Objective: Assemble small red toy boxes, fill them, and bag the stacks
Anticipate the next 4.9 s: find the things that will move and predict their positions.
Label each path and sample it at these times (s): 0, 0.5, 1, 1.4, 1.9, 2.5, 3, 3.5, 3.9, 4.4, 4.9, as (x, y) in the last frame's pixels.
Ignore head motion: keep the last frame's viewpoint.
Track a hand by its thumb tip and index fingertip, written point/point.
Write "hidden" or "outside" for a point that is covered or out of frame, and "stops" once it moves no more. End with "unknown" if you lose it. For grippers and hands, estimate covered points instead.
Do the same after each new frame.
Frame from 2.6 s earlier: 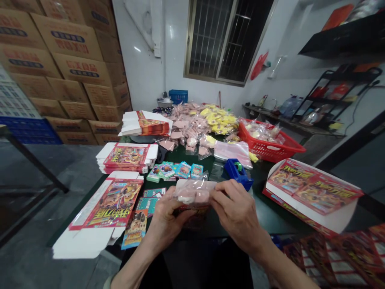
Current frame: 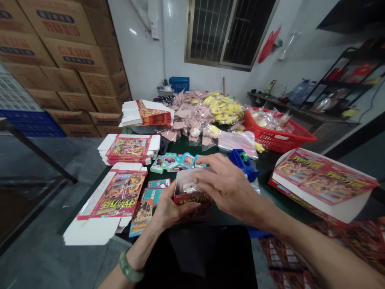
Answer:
small red toy box: (191, 201) (195, 198) (196, 190) (195, 189) (195, 196) (198, 194) (197, 197) (199, 189) (204, 186) stops
strip of clear tape: hidden hidden hidden hidden hidden hidden hidden hidden hidden (252, 172) (261, 184)
left hand: (199, 202)/(192, 184) (206, 211)/(200, 189) (198, 197)/(188, 180) (191, 197)/(184, 189) (186, 185)/(184, 181) (188, 191)/(190, 186) (184, 190)/(184, 191) (194, 190)/(191, 186) (199, 189)/(198, 186) stops
right hand: (199, 183)/(194, 184) (202, 193)/(202, 204) (215, 195)/(221, 181) (209, 194)/(211, 181) (213, 187)/(211, 179) (214, 195)/(213, 186) (214, 201)/(211, 192) (234, 179)/(236, 168) (257, 158)/(257, 161) (259, 164)/(257, 165) (255, 174)/(254, 178)

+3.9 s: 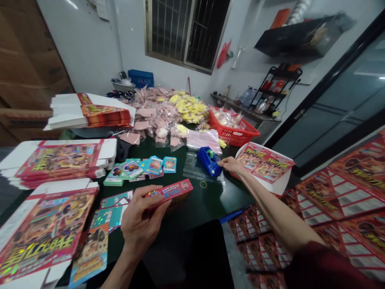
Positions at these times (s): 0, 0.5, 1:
strip of clear tape: hidden (218, 169) (225, 179)
right hand: (221, 156)/(221, 158) (223, 161)/(222, 161) (220, 170)/(220, 174)

